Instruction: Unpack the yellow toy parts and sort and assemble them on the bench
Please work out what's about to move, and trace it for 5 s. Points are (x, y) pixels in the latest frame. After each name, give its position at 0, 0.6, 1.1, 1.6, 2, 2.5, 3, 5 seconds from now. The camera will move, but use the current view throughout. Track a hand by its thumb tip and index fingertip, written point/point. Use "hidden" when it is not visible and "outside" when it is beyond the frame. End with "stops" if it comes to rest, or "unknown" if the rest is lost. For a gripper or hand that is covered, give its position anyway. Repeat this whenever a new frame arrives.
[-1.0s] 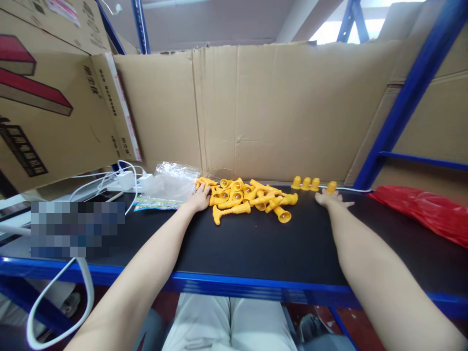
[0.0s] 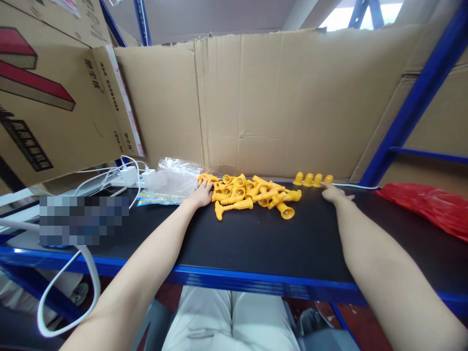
yellow T-handle corkscrew: hidden hidden hidden (202, 180) (198, 176) (199, 169) (231, 170) (208, 174)
yellow bell-shaped cap: hidden hidden hidden (214, 180) (196, 168) (193, 160) hidden (304, 185)
left hand: (213, 191)/(211, 182) (213, 191)/(212, 182) (214, 193)/(221, 186) (215, 184)/(218, 180) (205, 171)/(202, 169) (204, 165)/(201, 161) (243, 184)/(255, 178) (211, 181)/(214, 180)
right hand: (324, 192)/(320, 185) (317, 190)/(318, 188) (311, 194)/(314, 193) (305, 194)/(304, 192) (304, 188)/(300, 185) (296, 176)/(292, 175) (248, 186)/(247, 188) (304, 193)/(304, 194)

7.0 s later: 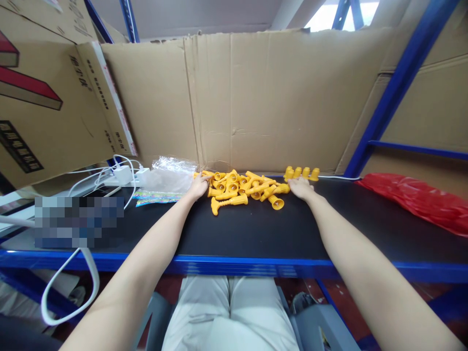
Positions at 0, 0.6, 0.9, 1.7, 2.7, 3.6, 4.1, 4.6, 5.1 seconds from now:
yellow T-handle corkscrew: hidden hidden hidden hidden hidden (216, 164) (223, 171) (227, 174) (227, 175)
yellow bell-shaped cap: hidden hidden hidden hidden hidden (239, 165) (247, 170) (249, 179) (247, 175)
left hand: (207, 181)/(212, 177) (208, 188)/(210, 182) (209, 186)/(213, 184) (211, 180)/(212, 184) (210, 178)/(212, 174) (219, 170)/(222, 162) (225, 176)/(227, 168) (229, 180)/(231, 171) (231, 180)/(233, 173)
right hand: (289, 178)/(288, 180) (286, 177)/(284, 179) (285, 177)/(283, 178) (226, 173)/(223, 170) unknown

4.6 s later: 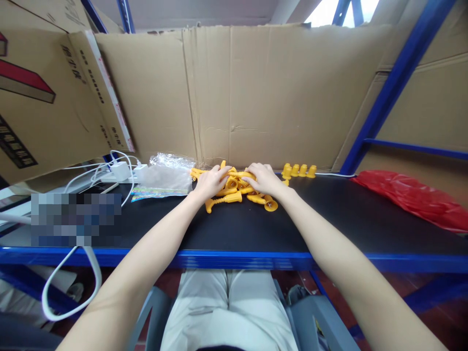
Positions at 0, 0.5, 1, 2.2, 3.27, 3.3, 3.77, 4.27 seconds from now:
yellow T-handle corkscrew: (226, 171) (226, 172) (225, 175) (227, 174) (201, 160) (201, 160) (193, 170) (196, 163)
yellow bell-shaped cap: (247, 175) (246, 172) (244, 174) (244, 172) (302, 177) (302, 177) (296, 174) (295, 173)
left hand: (227, 177)/(230, 168) (229, 177)/(232, 169) (227, 178)/(230, 174) (231, 177)/(231, 175) (206, 163)/(209, 165) (206, 163)/(208, 166) (199, 169)/(199, 165) (208, 174)/(202, 163)
right hand: (243, 177)/(244, 175) (247, 175)/(247, 172) (244, 176)/(242, 172) (252, 173)/(244, 171) (300, 182)/(302, 181) (300, 182)/(302, 181) (295, 184)/(293, 181) (293, 182)/(292, 181)

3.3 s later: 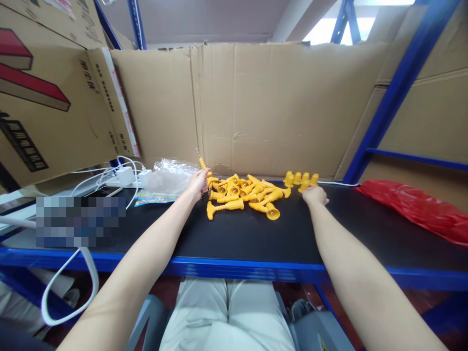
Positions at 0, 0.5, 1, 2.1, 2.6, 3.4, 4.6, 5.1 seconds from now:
yellow T-handle corkscrew: (204, 167) (196, 176) (199, 169) (203, 179) hidden hidden hidden hidden
yellow T-handle corkscrew: hidden hidden hidden hidden hidden (218, 172) (228, 172) (230, 178)
yellow bell-shaped cap: hidden hidden hidden hidden hidden (222, 153) (252, 179) (249, 174)
left hand: (209, 170)/(211, 172) (202, 175)/(202, 172) (211, 180)/(205, 169) (218, 187)/(223, 183) (222, 181)/(223, 180) (222, 165)/(223, 164) (230, 177)/(231, 168) (234, 179)/(232, 176)
right hand: (303, 190)/(304, 190) (297, 192)/(295, 189) (295, 190)/(294, 189) (288, 189)/(291, 190) (290, 190)/(291, 191) (291, 190)/(290, 190) (244, 181)/(244, 179) (253, 175)/(247, 176)

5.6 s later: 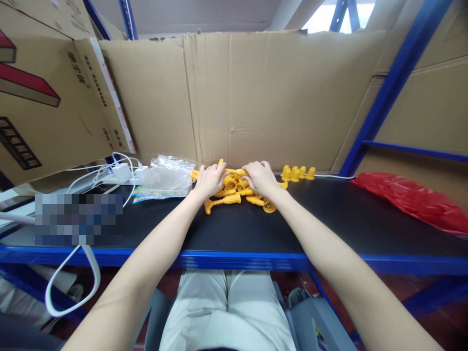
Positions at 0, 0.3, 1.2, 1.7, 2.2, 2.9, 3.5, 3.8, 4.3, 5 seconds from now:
yellow T-handle corkscrew: (223, 169) (225, 171) (224, 169) (219, 167) (203, 167) (200, 166) (201, 165) (205, 167) (205, 174) hidden
yellow bell-shaped cap: (244, 172) (244, 170) (244, 171) (246, 170) (301, 163) (307, 176) (303, 176) stops
left hand: (227, 173)/(226, 168) (229, 173)/(227, 171) (227, 173)/(226, 171) (218, 170)/(219, 168) (203, 171)/(205, 169) (200, 171)/(202, 167) (206, 174)/(207, 168) (208, 178)/(210, 169) (205, 184)/(210, 177) (214, 179)/(216, 179)
right hand: (244, 175)/(243, 173) (248, 172)/(244, 172) (245, 175)/(244, 172) (253, 172)/(246, 169) (296, 164)/(301, 164) (303, 183)/(302, 183) (298, 185)/(300, 181) (297, 184)/(299, 179) (295, 184)/(297, 181) (275, 186)/(274, 186)

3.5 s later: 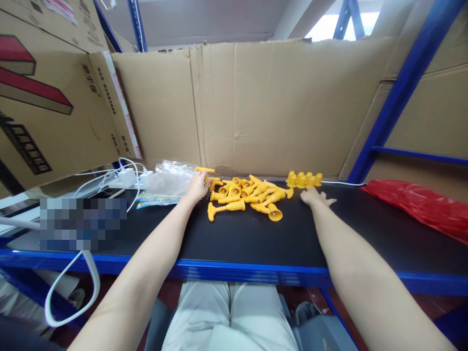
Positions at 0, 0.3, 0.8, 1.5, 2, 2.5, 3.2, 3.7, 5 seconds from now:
yellow T-handle corkscrew: (205, 171) (209, 173) (208, 179) hidden hidden hidden hidden hidden hidden
yellow T-handle corkscrew: hidden hidden hidden hidden (276, 171) (236, 183) (225, 175) (224, 177) (217, 175)
yellow bell-shaped cap: hidden hidden hidden hidden (269, 152) (255, 169) (247, 173) (249, 172) (313, 180)
left hand: (209, 179)/(211, 173) (212, 183)/(213, 175) (208, 189)/(214, 182) (218, 185)/(219, 185) (221, 179)/(224, 171) (241, 187)/(240, 181) (226, 180)/(227, 171) (226, 181)/(226, 173) (217, 180)/(217, 179)
right hand: (304, 191)/(306, 187) (304, 191)/(305, 185) (301, 191)/(303, 187) (281, 193)/(279, 192) (271, 168)/(272, 168) (238, 180)/(240, 180) (250, 166)/(253, 174) (252, 177)/(249, 168) (309, 181)/(314, 181)

